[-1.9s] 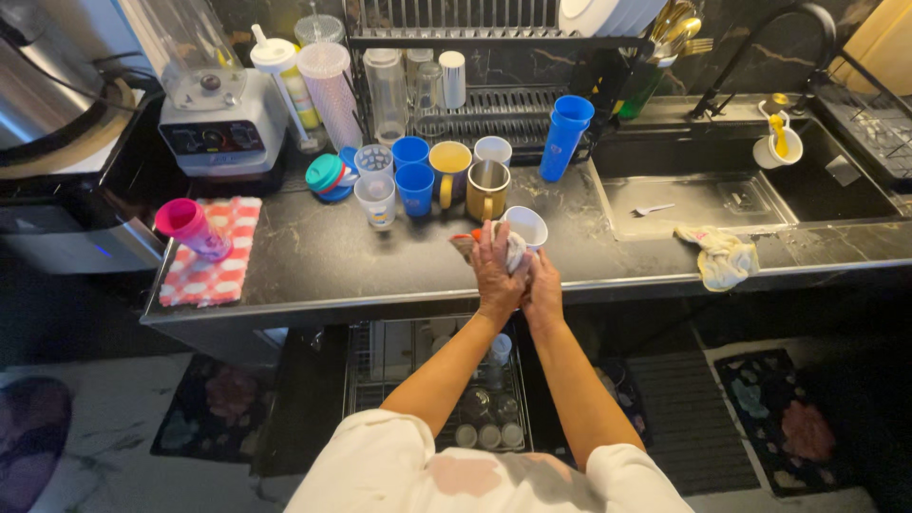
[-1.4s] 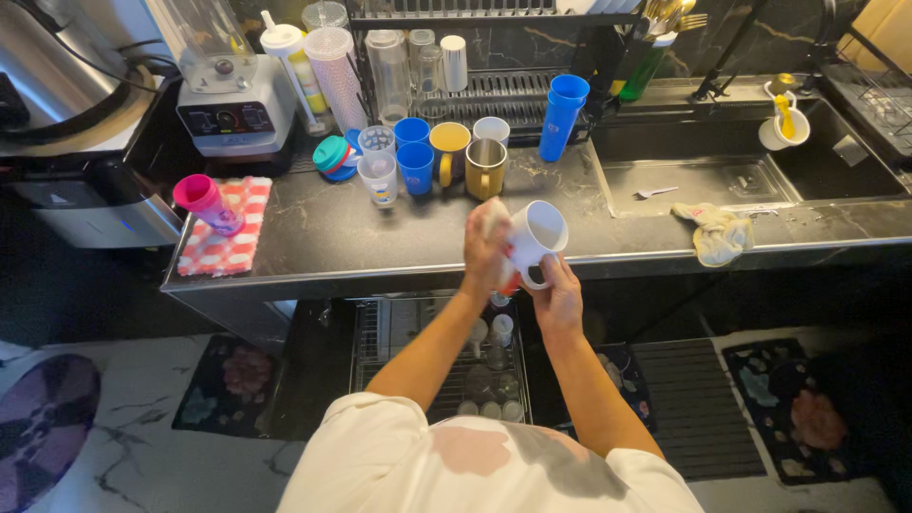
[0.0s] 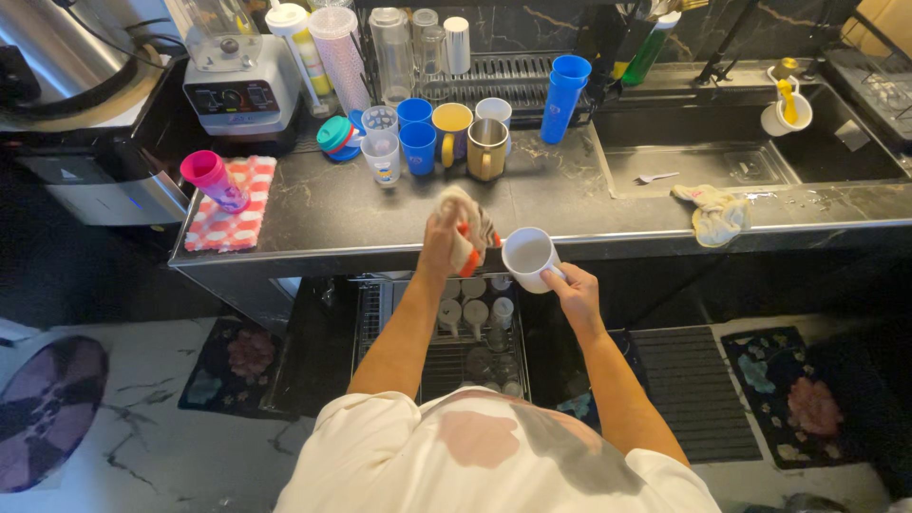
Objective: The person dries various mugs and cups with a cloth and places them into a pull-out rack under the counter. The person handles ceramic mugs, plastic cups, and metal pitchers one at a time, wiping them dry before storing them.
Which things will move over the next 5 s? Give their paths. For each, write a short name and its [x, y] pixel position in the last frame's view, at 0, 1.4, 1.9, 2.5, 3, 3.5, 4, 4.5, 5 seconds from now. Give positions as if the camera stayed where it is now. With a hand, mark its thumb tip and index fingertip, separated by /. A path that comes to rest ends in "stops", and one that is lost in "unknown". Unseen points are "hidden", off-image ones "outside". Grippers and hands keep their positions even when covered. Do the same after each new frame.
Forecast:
cream cloth with orange stripes: [466, 231] [488, 278] [507, 302] [490, 283] [495, 294] [466, 305] [448, 310] [488, 310] [425, 404]
white mug with blue logo: [530, 258] [525, 265] [536, 272] [530, 274] [530, 283] [508, 311] [481, 351] [493, 338] [463, 384]
left hand: [459, 205]/[478, 213] [528, 298]/[520, 270] [525, 299]/[531, 290] [517, 287]/[506, 261] [525, 298]/[526, 282] [471, 300]/[513, 294] [447, 311]/[456, 301] [499, 332]/[493, 307] [432, 367]/[437, 380]
right hand: [547, 274]/[546, 269] [538, 267]/[547, 236] [559, 258]/[545, 236] [541, 272]/[537, 227] [547, 251]/[527, 239] [554, 304]/[513, 289] [513, 369]/[515, 361] [490, 350]/[492, 333] [479, 381]/[479, 382]

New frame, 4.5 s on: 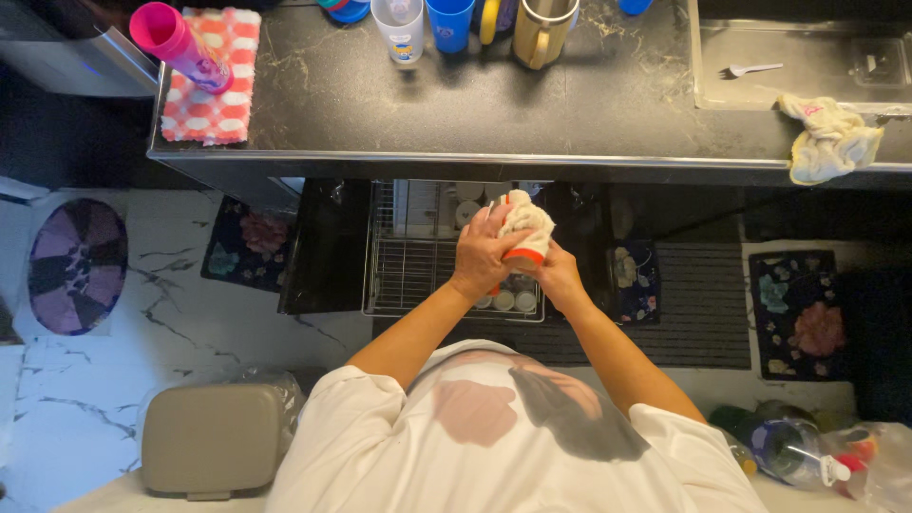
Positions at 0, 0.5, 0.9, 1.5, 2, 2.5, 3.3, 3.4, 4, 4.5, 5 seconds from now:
cream cloth with orange stripes: [524, 228] [440, 303] [434, 316] [444, 259] [460, 252] [459, 266] [514, 106] [520, 95] [517, 105] [526, 139] [548, 154]
white mug with blue logo: [524, 256] [482, 290] [450, 287] [467, 245] [484, 244] stops
white mug with black lettering: outside outside outside outside outside outside outside outside outside [593, 69] [562, 192]
left hand: [534, 255]/[530, 225] [449, 268]/[454, 279] [436, 275]/[451, 289] [455, 230]/[457, 234] [479, 231]/[477, 230] [465, 235]/[462, 232] [510, 69]/[528, 71] [516, 52]/[535, 57] [516, 59]/[532, 67] [522, 91]/[533, 90] [563, 129]/[567, 123]
right hand: [517, 264]/[521, 244] [499, 287]/[498, 285] [462, 289]/[463, 298] [468, 249]/[469, 255] [480, 239]/[475, 240] [467, 242]/[469, 242] [561, 62]/[564, 50] [577, 26]/[583, 16] outside/[579, 15] [624, 78]/[616, 88] [593, 193]/[576, 178]

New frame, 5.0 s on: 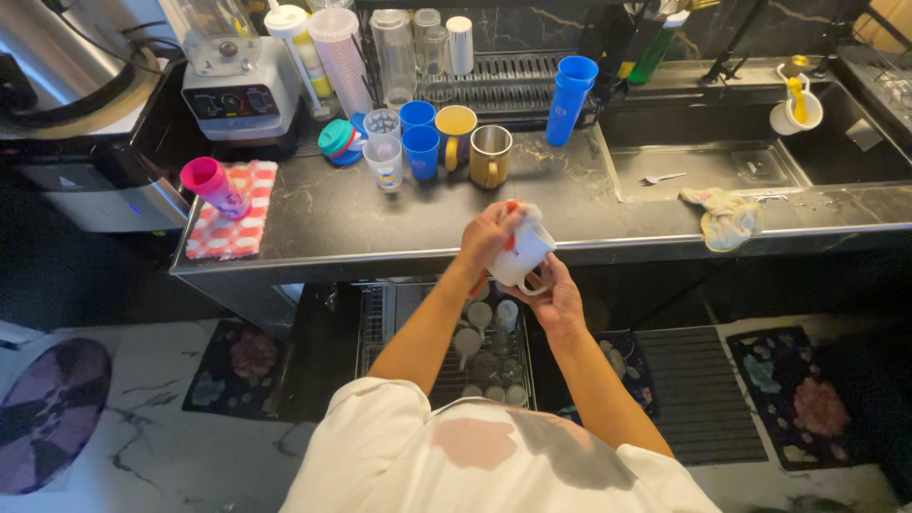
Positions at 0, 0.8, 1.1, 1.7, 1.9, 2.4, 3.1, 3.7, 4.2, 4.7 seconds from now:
cream cloth with orange stripes: [510, 232] [502, 231] [485, 290] [478, 272] [520, 281] [487, 360] [490, 349] [493, 329] [454, 348] [413, 416]
white mug with black lettering: [522, 252] [522, 263] [520, 268] [533, 278] [537, 299] [538, 322] [526, 286] [510, 266] [478, 294] [455, 358]
left hand: [518, 212]/[522, 210] [494, 221]/[522, 224] [497, 244]/[523, 249] [493, 254]/[495, 237] [531, 307]/[530, 266] [520, 356]/[534, 332] [526, 323]/[534, 288] [516, 296]/[520, 263] [472, 291]/[481, 293] [423, 378]/[427, 399]
right hand: [550, 258]/[536, 250] [570, 256]/[549, 250] [546, 280]/[545, 278] [540, 284]/[543, 267] [536, 289]/[538, 283] [528, 301]/[519, 283] [545, 269]/[531, 243] [559, 269]/[531, 271] [512, 301]/[487, 307] [465, 374]/[461, 380]

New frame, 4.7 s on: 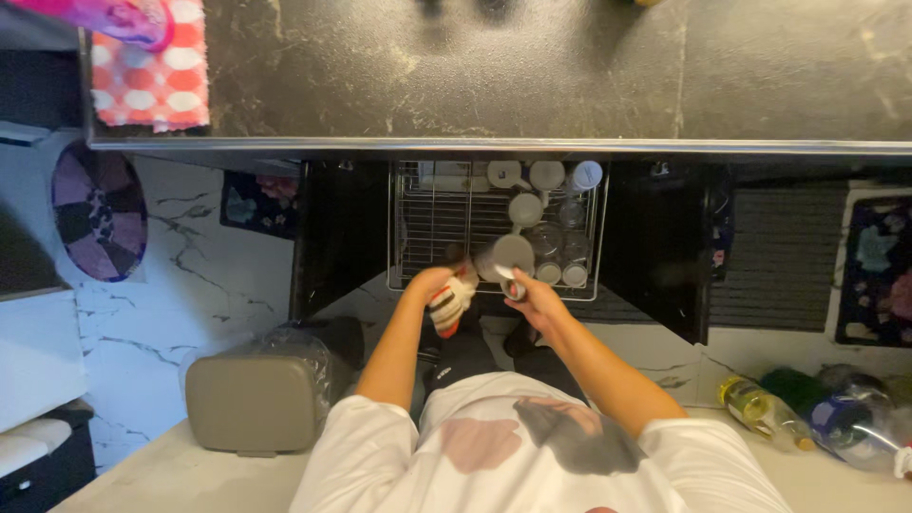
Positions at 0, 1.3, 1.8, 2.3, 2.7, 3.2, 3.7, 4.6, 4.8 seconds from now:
cream cloth with orange stripes: [450, 304] [480, 251] [483, 283] [518, 99] [523, 59] [612, 33] [540, 262] [545, 191] [527, 181]
white mug with black lettering: [506, 258] [497, 204] [484, 212] stops
tan steel-lined mug: outside outside outside outside outside [670, 211] [635, 367] [553, 393] [526, 384]
left hand: [462, 262]/[466, 283] [498, 212]/[495, 217] [485, 239]/[495, 244] [510, 104]/[521, 70] [522, 47]/[524, 11] [647, 117]/[631, 45] [534, 142]/[588, 131] [560, 214]/[543, 177] [533, 185]/[522, 163]
right hand: [515, 268]/[509, 271] [492, 205]/[495, 216] [473, 257]/[471, 253] [577, 68]/[597, 33] outside [670, 74]/[632, 70] [675, 222]/[626, 197] [542, 248]/[543, 228] [543, 258]/[539, 237]

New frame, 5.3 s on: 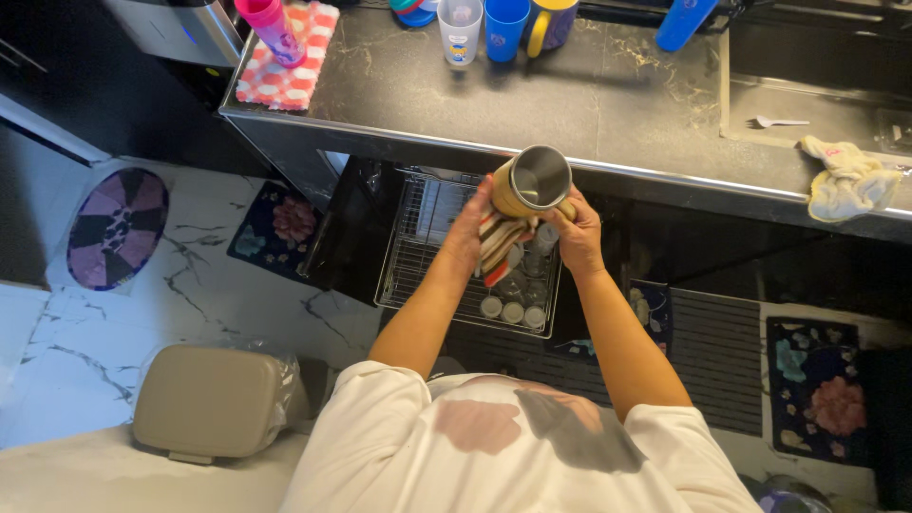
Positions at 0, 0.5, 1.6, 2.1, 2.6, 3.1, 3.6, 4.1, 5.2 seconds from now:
cream cloth with orange stripes: [500, 245] [488, 176] [522, 191] [503, 239] [480, 177] [431, 263] [422, 320] [437, 274] [438, 292]
tan steel-lined mug: [532, 184] [534, 179] [561, 199] [549, 204] [531, 209] [505, 245] [458, 282] [444, 232] [442, 257]
left hand: [483, 173]/[521, 182] [503, 188]/[494, 173] [520, 188]/[526, 176] [507, 199]/[523, 191] [492, 183]/[480, 166] [432, 242]/[425, 245] [452, 310]/[438, 292] [450, 248]/[439, 239] [448, 275]/[441, 277]
right hand: [548, 210]/[546, 198] [536, 201]/[548, 181] [557, 197]/[588, 167] [556, 223]/[571, 158] [526, 209]/[554, 172] [518, 224]/[504, 231] [457, 260]/[457, 273] [456, 223]/[459, 225] [446, 263]/[450, 247]

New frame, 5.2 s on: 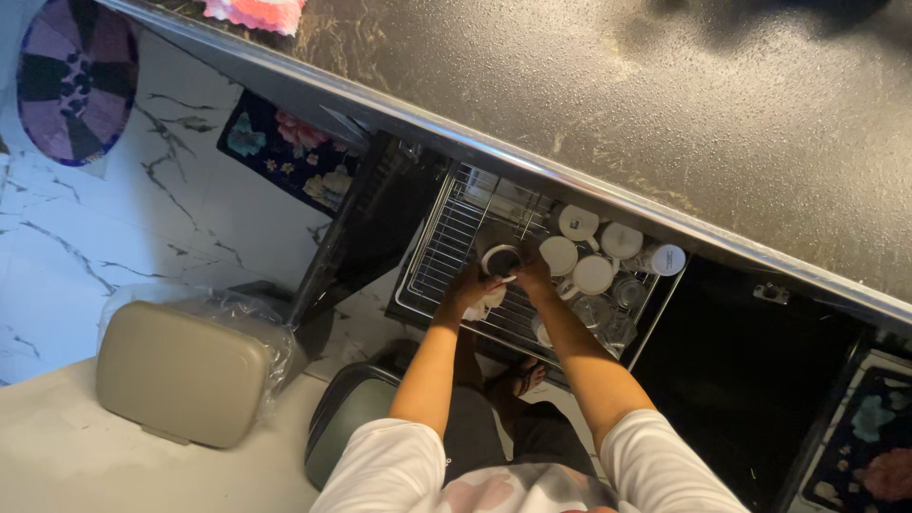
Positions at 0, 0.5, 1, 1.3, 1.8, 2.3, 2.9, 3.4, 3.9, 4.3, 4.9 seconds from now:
cream cloth with orange stripes: [484, 296] [480, 289] [503, 332] [627, 255] [759, 115] [771, 147] [799, 458] [665, 439] [846, 511] [722, 430] [649, 432]
blue mug with yellow interior and handle: outside outside outside outside outside outside outside [848, 410] [837, 504] [737, 488] [763, 415]
left hand: [503, 279]/[491, 273] [500, 259]/[497, 248] [511, 299]/[520, 299] [630, 235]/[660, 195] [802, 8]/outside [804, 105]/[811, 25] outside [705, 313]/[780, 328] outside/[863, 475] [825, 401]/[851, 405] [693, 331]/[741, 337]
right hand: [503, 264]/[511, 237] [493, 268]/[514, 243] [506, 307]/[496, 310] [677, 244]/[657, 208] outside outside outside outside/[884, 498] [785, 493]/[808, 464] outside/[801, 487] [757, 497]/[795, 475]

